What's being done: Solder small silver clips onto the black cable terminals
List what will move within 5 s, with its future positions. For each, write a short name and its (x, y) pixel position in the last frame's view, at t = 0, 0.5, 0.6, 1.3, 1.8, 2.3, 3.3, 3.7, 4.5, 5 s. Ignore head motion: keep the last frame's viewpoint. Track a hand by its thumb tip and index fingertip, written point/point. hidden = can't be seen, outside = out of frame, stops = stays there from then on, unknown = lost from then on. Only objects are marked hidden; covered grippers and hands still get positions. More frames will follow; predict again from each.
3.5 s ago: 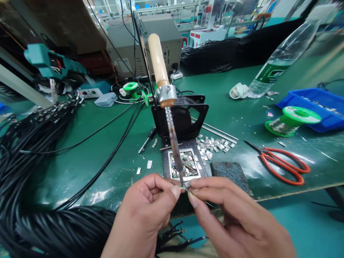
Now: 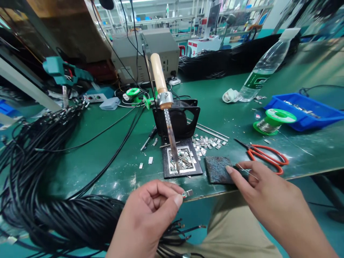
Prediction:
black cable with silver terminal clip: (186, 194) (185, 201) (179, 197) (176, 197) (184, 193) (182, 185) (180, 175) stops
dark square scouring pad: (219, 171) (199, 193) (188, 191) (181, 189) (220, 168) stops
short piece of solder wire: (245, 171) (222, 185) (209, 183) (199, 178) hidden hidden hidden hidden hidden hidden
left hand: (182, 192)/(177, 205) (182, 199)/(174, 213) (177, 197)/(168, 213) (173, 200)/(164, 220) (184, 193)/(175, 207) (183, 182)/(176, 196) (180, 171)/(168, 185) stops
right hand: (229, 170)/(238, 172) (212, 187)/(216, 198) (198, 185)/(202, 197) (193, 186)/(196, 199) (216, 185)/(216, 190) (186, 177)/(188, 199) (183, 169)/(183, 189) stops

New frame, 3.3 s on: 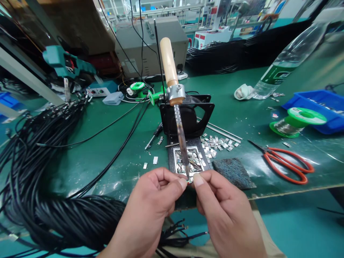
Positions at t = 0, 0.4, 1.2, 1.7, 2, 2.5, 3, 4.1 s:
black cable with silver terminal clip: (190, 180) (190, 180) (190, 179) (190, 179) (189, 180) (193, 190) stops
left hand: (190, 177)/(176, 191) (190, 176)/(176, 191) (189, 177)/(176, 190) (190, 178)/(178, 190) (190, 177)/(177, 189) (195, 190)/(185, 203) (194, 192)/(184, 205) (191, 186)/(180, 203)
right hand: (193, 174)/(192, 196) (195, 173)/(193, 195) (196, 173)/(194, 195) (196, 174)/(194, 196) (194, 174)/(192, 196) (201, 187)/(194, 205) (199, 190)/(193, 207) (197, 183)/(195, 206)

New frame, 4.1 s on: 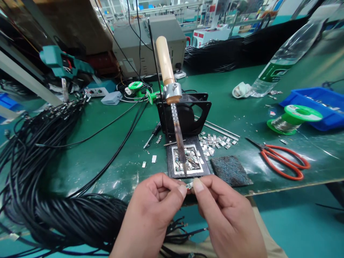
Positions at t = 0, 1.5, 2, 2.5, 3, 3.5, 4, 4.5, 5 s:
black cable with silver terminal clip: (189, 186) (193, 211) (182, 214) (186, 208) (190, 192) (189, 183) (187, 178) stops
dark square scouring pad: (231, 171) (210, 196) (188, 196) (219, 180) (243, 165) stops
left hand: (188, 183)/(178, 200) (192, 213)/(182, 224) (183, 218)/(170, 238) (184, 204)/(174, 220) (189, 190)/(182, 204) (188, 180)/(184, 190) (188, 174)/(181, 189) (187, 175)/(179, 187) (187, 174)/(179, 186)
right hand: (194, 180)/(192, 202) (226, 199)/(232, 206) (203, 195)/(206, 206) (233, 175)/(237, 185) (192, 184)/(194, 208) (193, 175)/(198, 199) (192, 170)/(195, 191) (192, 170)/(193, 189) (190, 169)/(192, 189)

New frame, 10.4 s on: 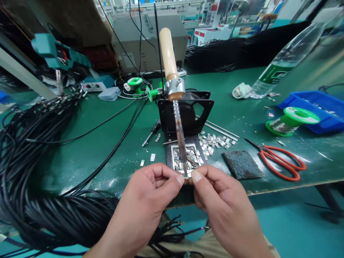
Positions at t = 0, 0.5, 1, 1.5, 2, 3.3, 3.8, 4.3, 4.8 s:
black cable with silver terminal clip: (188, 176) (187, 178) (187, 180) (188, 177) (190, 185) (189, 219) (181, 215) (189, 251) outside
dark square scouring pad: (242, 165) (242, 165) (242, 165) (242, 165) (242, 165) (214, 206) (188, 194) (225, 176) (243, 169)
left hand: (185, 175)/(181, 186) (187, 172)/(182, 187) (186, 175)/(181, 191) (185, 176)/(181, 189) (191, 182)/(183, 196) (188, 216)/(177, 233) (177, 213)/(164, 237) (182, 250)/outside outside
right hand: (192, 171)/(192, 193) (191, 170)/(194, 194) (192, 173)/(194, 196) (192, 170)/(194, 193) (195, 181)/(194, 203) (236, 202)/(234, 208) (203, 190)/(204, 201) (241, 173)/(243, 181) outside

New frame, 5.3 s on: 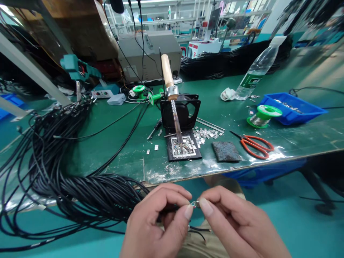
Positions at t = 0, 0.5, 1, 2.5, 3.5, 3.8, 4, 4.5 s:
black cable with silver terminal clip: (195, 204) (193, 199) (191, 188) (184, 154) stops
left hand: (185, 202)/(188, 212) (188, 196)/(189, 209) (190, 186)/(185, 198) (185, 149)/(177, 161) stops
right hand: (199, 199)/(198, 218) (194, 190)/(203, 217) (193, 180)/(197, 202) (185, 151)/(190, 164) stops

